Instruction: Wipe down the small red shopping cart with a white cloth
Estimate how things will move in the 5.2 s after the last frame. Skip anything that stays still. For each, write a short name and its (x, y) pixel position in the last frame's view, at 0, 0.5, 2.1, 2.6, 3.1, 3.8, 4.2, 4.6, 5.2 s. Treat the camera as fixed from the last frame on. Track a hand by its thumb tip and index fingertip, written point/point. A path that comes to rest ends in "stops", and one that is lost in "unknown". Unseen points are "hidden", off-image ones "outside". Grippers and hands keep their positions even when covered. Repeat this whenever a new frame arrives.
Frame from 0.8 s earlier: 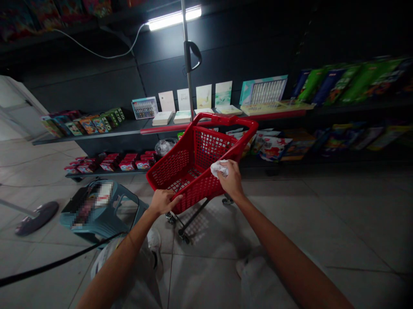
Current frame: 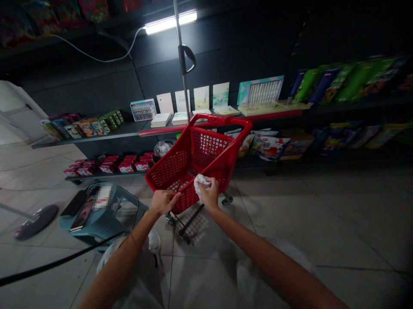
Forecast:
white cloth: (201, 185) (190, 197) hidden hidden (229, 169) (202, 179) (199, 180) (185, 195) (184, 199)
right hand: (200, 184)/(204, 182) (191, 192)/(194, 189) unknown

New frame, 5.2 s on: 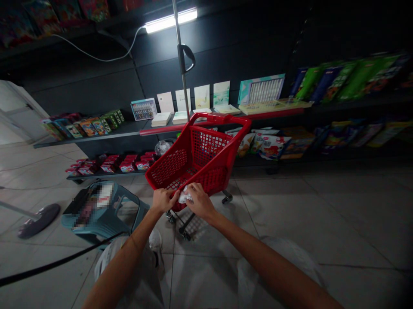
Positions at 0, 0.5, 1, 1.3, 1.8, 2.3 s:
white cloth: (185, 197) (184, 197) (185, 200) (179, 214) (186, 203) (227, 163)
left hand: (178, 191)/(174, 199) (178, 192)/(173, 201) (183, 189)/(181, 193) (184, 189)/(180, 193) (183, 191)/(180, 194) (179, 189)/(177, 195)
right hand: (189, 199)/(185, 195) (188, 198)/(184, 195) (185, 200)/(181, 194) (178, 214)/(172, 203) (189, 202)/(182, 197) (227, 162)/(229, 156)

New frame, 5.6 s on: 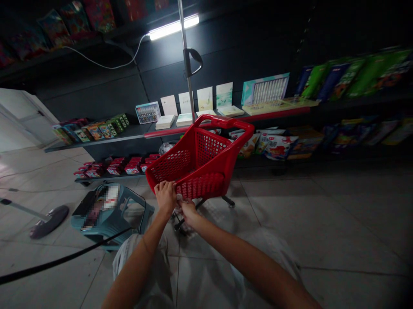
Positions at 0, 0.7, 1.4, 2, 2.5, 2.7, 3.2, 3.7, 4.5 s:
white cloth: (180, 201) (205, 178) (226, 160) (223, 163) (223, 163) (223, 162) (227, 162) (238, 155) (229, 172)
left hand: (174, 184)/(175, 184) (176, 186)/(175, 184) (175, 186)/(172, 184) (166, 184)/(164, 181) (170, 190)/(165, 177) (181, 193)/(177, 175) (181, 188)/(178, 177) (179, 189)/(177, 178) (177, 187)/(174, 178)
right hand: (176, 200)/(180, 198) (210, 172)/(212, 172) (227, 165)/(224, 159) (222, 170)/(220, 166) (224, 170)/(221, 165) (224, 170)/(222, 165) (230, 167)/(227, 163) (237, 162)/(237, 156) (227, 174)/(230, 172)

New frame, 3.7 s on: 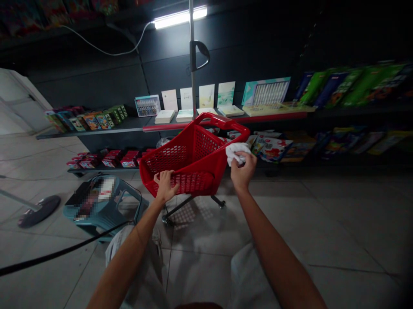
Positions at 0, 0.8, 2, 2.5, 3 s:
white cloth: (237, 153) (225, 170) (229, 163) (229, 159) (226, 154)
right hand: (235, 160)/(236, 154) (224, 171)/(227, 169) (227, 165)/(232, 161) (226, 162)/(234, 159) (222, 163)/(219, 156)

